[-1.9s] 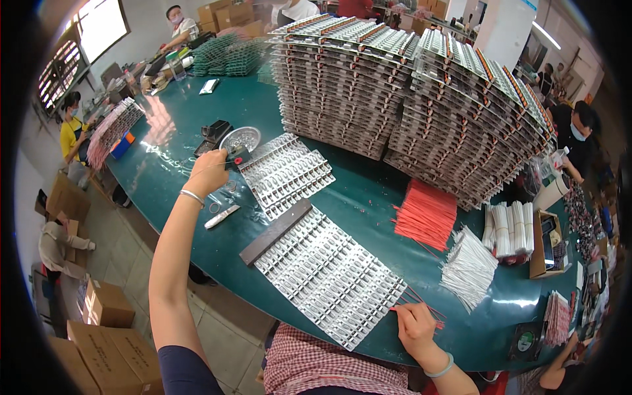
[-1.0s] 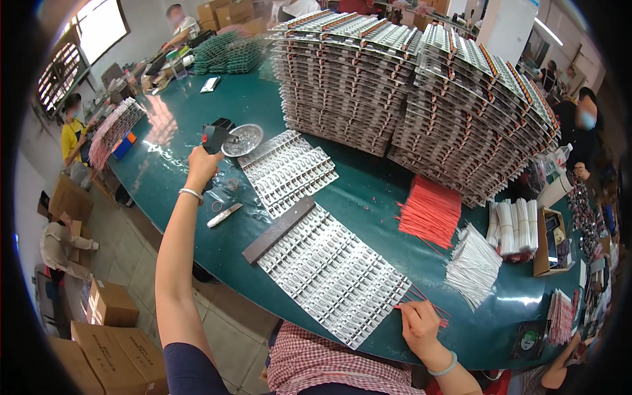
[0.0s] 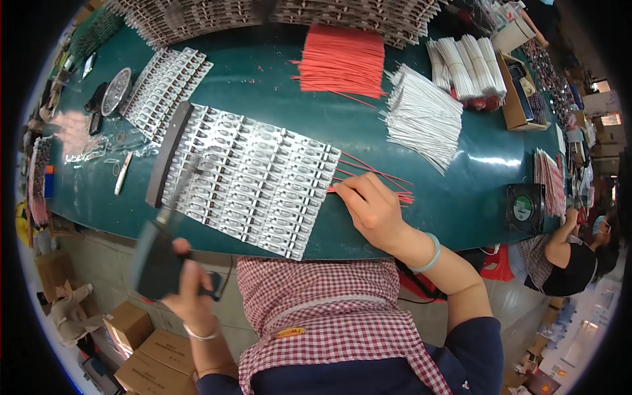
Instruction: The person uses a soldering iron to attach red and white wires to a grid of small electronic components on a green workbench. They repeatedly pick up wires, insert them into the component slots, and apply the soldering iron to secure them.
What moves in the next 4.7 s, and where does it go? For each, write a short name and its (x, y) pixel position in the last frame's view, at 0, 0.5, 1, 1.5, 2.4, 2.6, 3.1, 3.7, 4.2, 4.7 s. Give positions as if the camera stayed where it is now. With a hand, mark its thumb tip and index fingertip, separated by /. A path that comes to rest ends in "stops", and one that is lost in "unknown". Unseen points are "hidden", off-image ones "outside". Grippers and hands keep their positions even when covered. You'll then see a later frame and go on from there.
dark green soldering gun: (161, 252) (270, 265) (274, 263) (263, 272) (259, 271) (266, 270) (277, 272) (269, 282) (273, 283) (278, 283)
small bunch of red wires: (370, 194) (369, 195) (369, 196) (370, 196) (365, 206) (366, 207) (365, 206) (365, 206) (361, 213) (361, 213)
left hand: (186, 262)/(168, 241) (284, 276)/(276, 264) (289, 275)/(283, 265) (283, 279)/(273, 267) (285, 282)/(274, 266) (289, 283)/(280, 269) (290, 280)/(285, 273) (289, 288)/(280, 280) (290, 292)/(283, 283) (292, 293)/(286, 286)
right hand: (347, 197)/(341, 187) (345, 197)/(339, 188) (345, 199)/(338, 188) (344, 201)/(337, 188) (344, 209)/(337, 198) (345, 211)/(336, 197) (343, 210)/(335, 197) (342, 207)/(336, 198) (339, 216)/(333, 204) (339, 215)/(329, 204)

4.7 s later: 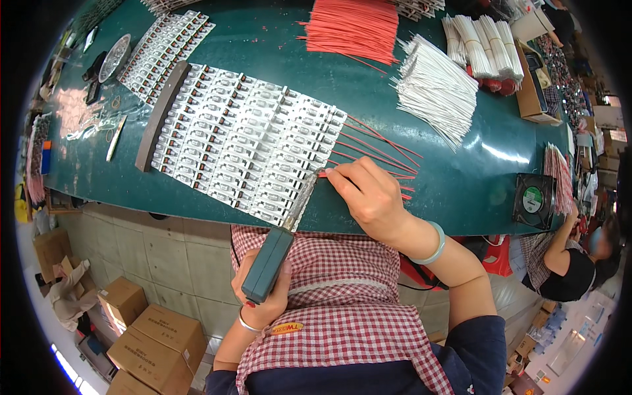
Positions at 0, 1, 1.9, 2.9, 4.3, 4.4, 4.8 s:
dark green soldering gun: (272, 257) (264, 265) (271, 265) (266, 271) (261, 275) (260, 277) (265, 278)
small bunch of red wires: (366, 184) (363, 191) (362, 191) (360, 198) (358, 198) (358, 203) (355, 207)
left hand: (285, 268)/(279, 260) (279, 274)/(272, 262) (284, 273)/(278, 266) (280, 279)/(273, 270) (276, 284)/(269, 272) stops
right hand: (342, 185)/(332, 171) (341, 194)/(330, 182) (341, 192)/(330, 180) (338, 200)/(328, 188) (333, 202)/(325, 190) (334, 205)/(326, 194) (334, 208)/(322, 197)

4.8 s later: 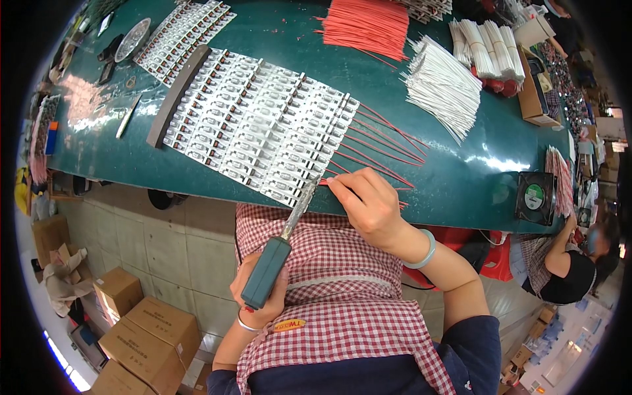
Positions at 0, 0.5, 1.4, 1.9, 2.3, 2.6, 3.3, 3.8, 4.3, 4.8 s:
dark green soldering gun: (270, 264) (269, 268) (266, 272) (268, 269) (260, 275) (261, 277) (266, 276) (256, 282) (259, 285) (263, 281)
small bunch of red wires: (364, 193) (364, 193) (360, 199) (360, 200) (360, 200) (358, 204) (357, 204) (356, 205) stops
left hand: (283, 269)/(276, 260) (281, 272)/(276, 261) (279, 276)/(272, 266) (280, 275)/(274, 267) (275, 281)/(267, 269) (275, 282)/(268, 271) (278, 280)/(272, 273) (272, 287)/(264, 276) stops
right hand: (343, 193)/(333, 180) (343, 194)/(332, 180) (337, 199)/(329, 189) (336, 202)/(328, 189) (335, 201)/(328, 190) (334, 207)/(326, 198) (332, 207)/(324, 199) (331, 208)/(324, 200) (329, 217)/(321, 207) (328, 220)/(321, 206)

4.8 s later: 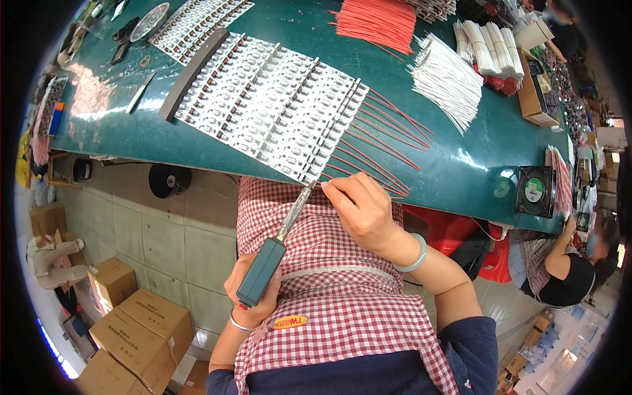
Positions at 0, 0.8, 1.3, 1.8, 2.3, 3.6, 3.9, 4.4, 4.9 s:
dark green soldering gun: (265, 264) (242, 244) (235, 219) (230, 200) (230, 207) (224, 255) (245, 269) (257, 269) (258, 270)
small bunch of red wires: (362, 191) (363, 161) stops
small bunch of white wires: hidden hidden hidden (443, 93) (437, 95) (369, 182) (358, 194) stops
left hand: (277, 269)/(270, 261) (265, 254)/(260, 239) (259, 227)/(250, 207) (255, 208)/(246, 186) (252, 215)/(244, 198) (253, 269)/(240, 247) (265, 278)/(255, 265) (270, 274)/(264, 265) (271, 272)/(265, 266)
right hand: (335, 201)/(329, 185) (373, 153)/(371, 144) (363, 47)/(358, 36) (432, 102)/(435, 94) (437, 100)/(433, 91) (350, 190)/(340, 176) (340, 202)/(326, 188) stops

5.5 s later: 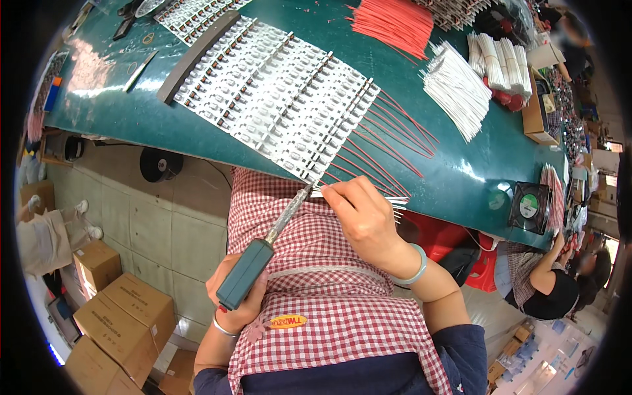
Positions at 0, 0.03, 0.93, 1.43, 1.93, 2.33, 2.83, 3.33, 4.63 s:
dark green soldering gun: (249, 267) (249, 267) (243, 269) (252, 264) (261, 260) (253, 264) (255, 260) (265, 254) (270, 248)
small bunch of white wires: (359, 198) (360, 199) (360, 199) (363, 194) (364, 195) (364, 194) (368, 189) (368, 189) (373, 182)
left hand: (262, 272)/(256, 262) (262, 271)/(257, 261) (260, 275)/(251, 261) (264, 269)/(259, 257) (268, 266)/(263, 259) (266, 269)/(261, 260) (268, 265)/(262, 253) (273, 259)/(268, 248) (277, 254)/(271, 239)
right hand: (337, 206)/(330, 189) (337, 207)/(330, 189) (336, 206)/(329, 188) (340, 201)/(333, 182) (342, 198)/(333, 181) (342, 198)/(332, 181) (347, 191)/(339, 175) (347, 192)/(336, 174) (351, 185)/(342, 166)

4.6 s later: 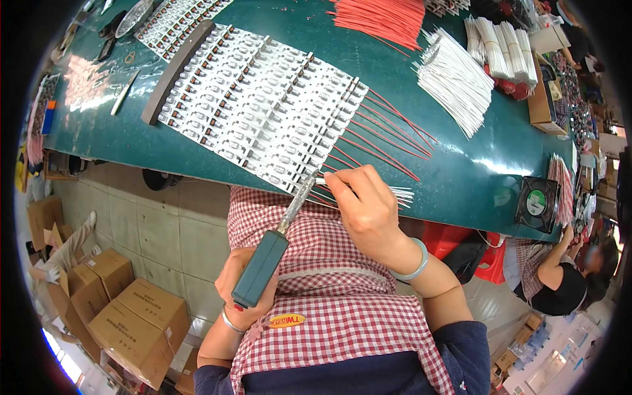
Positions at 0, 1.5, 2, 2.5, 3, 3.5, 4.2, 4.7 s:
small bunch of white wires: (364, 190) (368, 185) (368, 185) (369, 185) (368, 185) (372, 179) stops
right hand: (342, 192)/(330, 175) (344, 187)/(338, 165) (346, 185)/(338, 166) (347, 184)/(336, 165) (345, 183)/(336, 167) (349, 180)/(342, 159) stops

